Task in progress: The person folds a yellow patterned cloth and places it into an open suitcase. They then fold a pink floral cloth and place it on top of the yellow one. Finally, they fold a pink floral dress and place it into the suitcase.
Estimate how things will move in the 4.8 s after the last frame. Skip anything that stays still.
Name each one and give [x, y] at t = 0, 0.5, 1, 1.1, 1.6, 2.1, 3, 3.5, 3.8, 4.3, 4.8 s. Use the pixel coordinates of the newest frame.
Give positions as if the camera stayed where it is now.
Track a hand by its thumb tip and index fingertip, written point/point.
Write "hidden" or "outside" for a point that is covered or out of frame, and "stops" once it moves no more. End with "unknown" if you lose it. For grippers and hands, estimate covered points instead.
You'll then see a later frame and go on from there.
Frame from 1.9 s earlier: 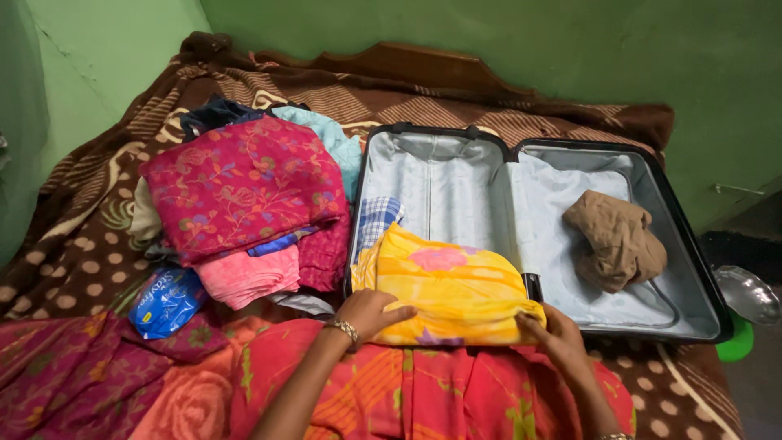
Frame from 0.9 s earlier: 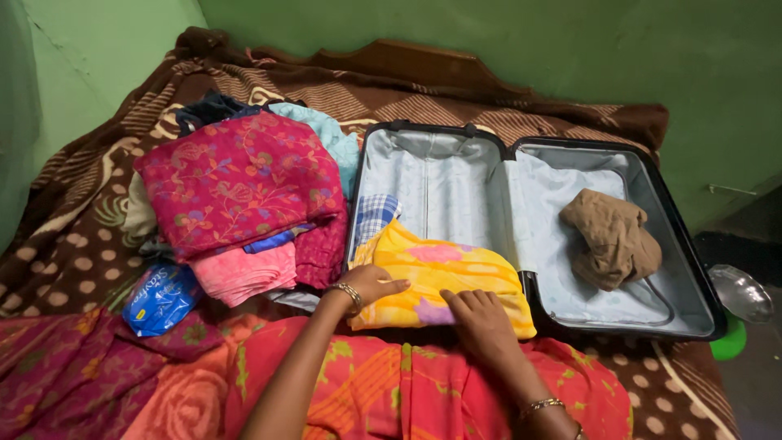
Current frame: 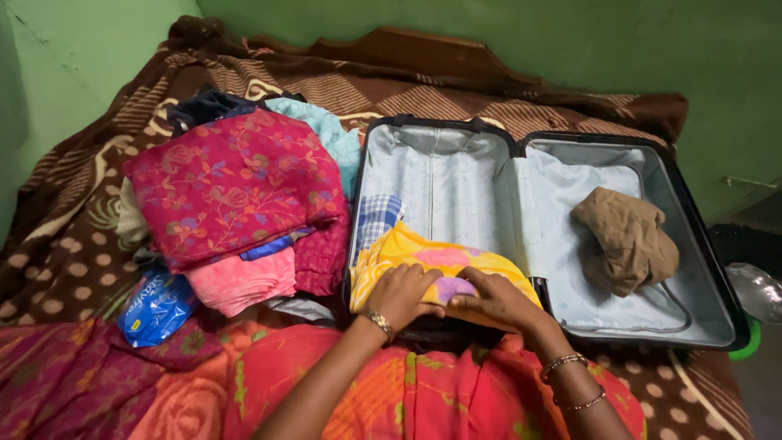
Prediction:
yellow patterned cloth: [445, 276] [448, 270] [449, 265] [448, 264] [443, 262] [445, 252] [440, 254] [441, 249] [441, 243] [449, 198] [446, 242]
left hand: [442, 314]/[436, 275] [442, 279]/[427, 262] [440, 256]/[424, 257] [439, 255]/[426, 250] [440, 280]/[426, 244] [441, 255]/[417, 244] [422, 272]/[428, 231] [420, 261]/[426, 228] [415, 265]/[427, 224] [422, 218]/[439, 177] [422, 259]/[435, 221]
right hand: [454, 303]/[459, 280] [445, 310]/[461, 258] [449, 294]/[461, 261] [449, 289]/[462, 260] [450, 254]/[462, 255] [447, 274]/[455, 233] [449, 254]/[459, 242] [458, 273]/[449, 220] [463, 265]/[448, 218] [464, 222]/[463, 177] [468, 256]/[456, 221]

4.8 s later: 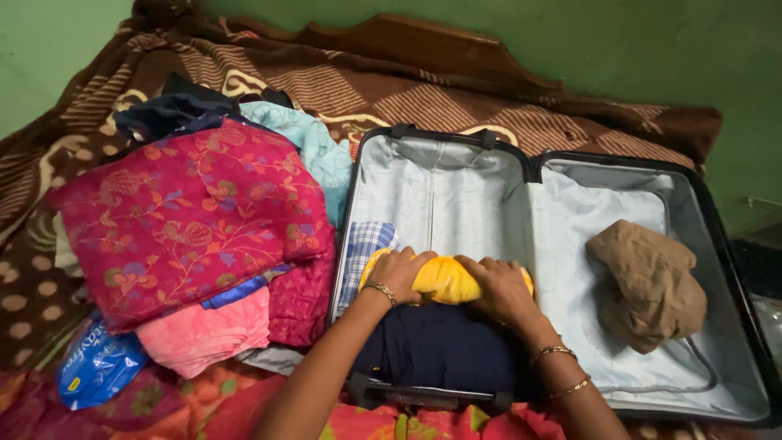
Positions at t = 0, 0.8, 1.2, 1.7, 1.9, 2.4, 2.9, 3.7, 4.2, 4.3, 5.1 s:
yellow patterned cloth: [446, 280] [445, 304] [444, 301] [443, 298] [442, 299] [442, 302] [445, 304] [443, 304] [440, 305] [441, 305] [456, 317]
left hand: [418, 296]/[434, 254] [426, 312]/[428, 274] [436, 308]/[424, 268] [434, 312]/[408, 274] [431, 315]/[406, 275] [423, 316]/[401, 278] [424, 319]/[391, 287] [420, 322]/[387, 283] [419, 329]/[400, 291] [420, 329]/[401, 292] [363, 310]/[326, 272]
right hand: [471, 299]/[460, 258] [469, 323]/[459, 278] [450, 317]/[462, 275] [447, 313]/[470, 276] [446, 312]/[472, 276] [447, 312]/[473, 276] [447, 312]/[473, 275] [449, 313]/[473, 277] [455, 321]/[472, 285] [453, 325]/[470, 290] [423, 340]/[433, 308]

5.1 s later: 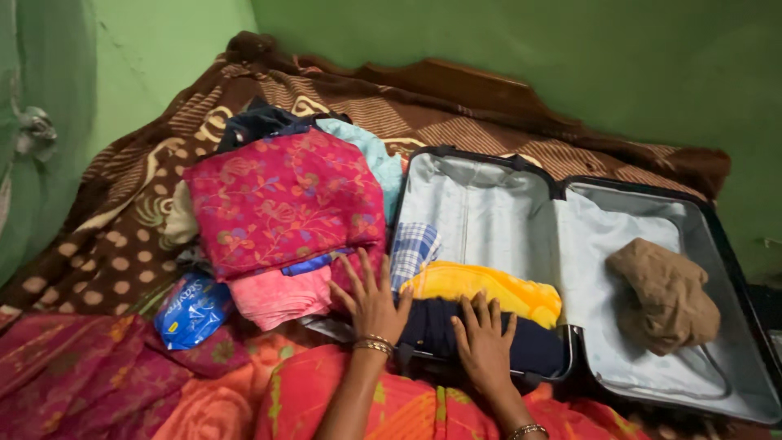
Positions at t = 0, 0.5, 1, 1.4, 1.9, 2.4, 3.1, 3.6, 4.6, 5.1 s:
magenta floral cloth with blue border: [287, 202] [287, 202] [287, 202] [287, 202] [300, 208] [328, 235] [371, 235] [441, 272] stops
left hand: [408, 288]/[380, 254] [312, 263]/[267, 246] [301, 255]/[249, 247] [289, 258]/[251, 245] [377, 288]/[378, 268] [388, 304]/[394, 297] [356, 300]/[336, 251] [375, 290]/[366, 271] [389, 299]/[378, 276] [412, 312]/[389, 299]
right hand: [455, 323]/[465, 297] [429, 318]/[440, 288] [374, 293]/[382, 258] [351, 285]/[359, 247] [380, 270]/[394, 235] [403, 291]/[408, 270] [472, 271]/[471, 259] [584, 311]/[599, 303] [436, 335]/[452, 296] [439, 333]/[454, 298]

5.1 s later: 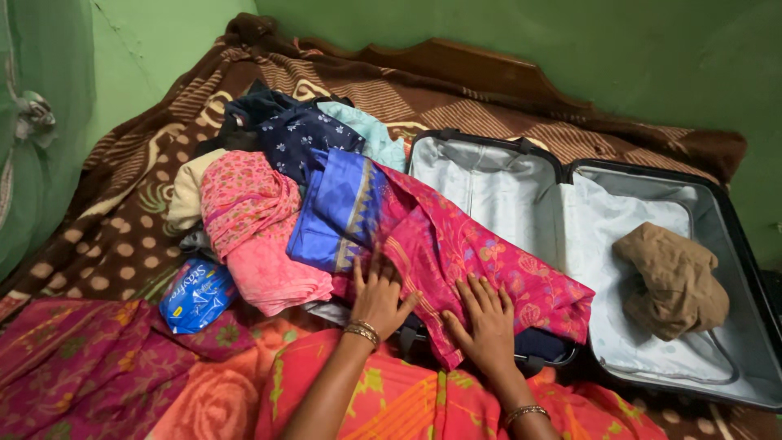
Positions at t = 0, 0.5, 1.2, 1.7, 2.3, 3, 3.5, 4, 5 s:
magenta floral cloth with blue border: [446, 254] [445, 253] [446, 246] [444, 239] [442, 241] [443, 238] [432, 231] [433, 233] [436, 239]
left hand: [419, 293]/[396, 281] [415, 292]/[393, 284] [415, 287]/[392, 276] [416, 285]/[394, 242] [419, 287]/[402, 244] [418, 291]/[405, 251] [396, 290]/[390, 241] [376, 279]/[357, 238] [391, 264]/[367, 234]
right hand: [446, 314]/[462, 279] [454, 346]/[463, 294] [515, 314]/[505, 279] [557, 227]/[556, 231] [509, 265]/[517, 240] [528, 304]/[516, 271] [536, 281]/[532, 247] [517, 294]/[524, 272] [436, 282]/[446, 234]

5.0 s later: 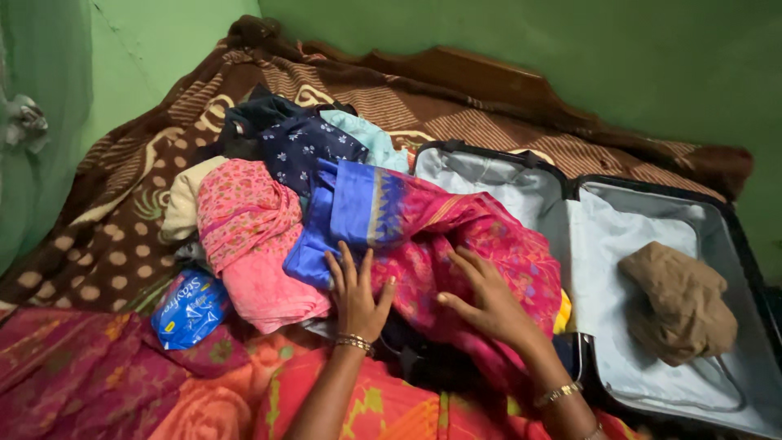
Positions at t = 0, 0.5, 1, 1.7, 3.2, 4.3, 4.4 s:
magenta floral cloth with blue border: [440, 257] [437, 262] [446, 273] [455, 270] [491, 261] [497, 253] [506, 255]
left hand: [393, 280]/[368, 248] [391, 278]/[364, 243] [385, 283]/[364, 247] [421, 248]/[409, 214] [474, 377]/[492, 339] [401, 308]/[424, 284] [405, 305]/[429, 280]
right hand: [440, 301]/[451, 251] [396, 244]/[414, 180] [412, 245]/[412, 222] [475, 223]/[468, 212] [529, 353]/[522, 311] [589, 288]/[595, 262] [608, 286]/[615, 261]

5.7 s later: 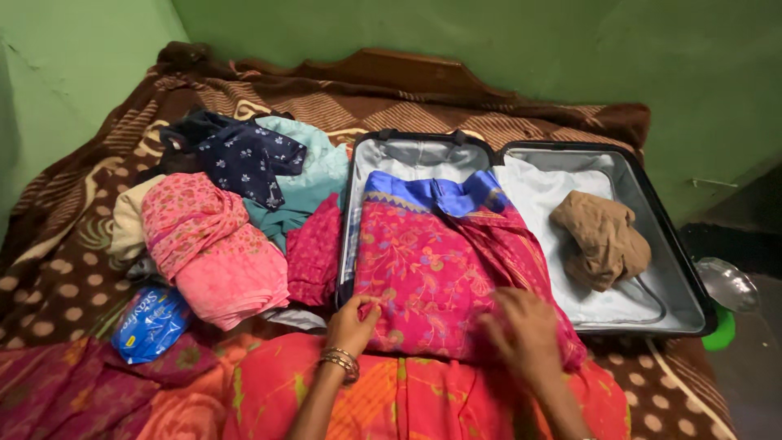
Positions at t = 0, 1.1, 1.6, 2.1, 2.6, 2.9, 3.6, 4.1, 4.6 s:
magenta floral cloth with blue border: [446, 271] [449, 258] [459, 313] [447, 306] [455, 284] [454, 259] [449, 254] [457, 247] [451, 243]
left hand: [378, 306]/[372, 300] [383, 282]/[378, 280] [362, 354]/[364, 353] [362, 339]/[368, 340] [363, 250]/[370, 246] [375, 191]/[375, 195] [385, 228]/[376, 201] [427, 313]/[428, 259] [409, 290]/[418, 256]
right hand: [484, 320]/[496, 293] [518, 301]/[516, 296] [519, 409]/[519, 399] [534, 399]/[519, 364] [555, 274]/[553, 265] [528, 197]/[530, 197] [510, 196]/[520, 195] [438, 311]/[439, 261] [485, 291]/[473, 261]

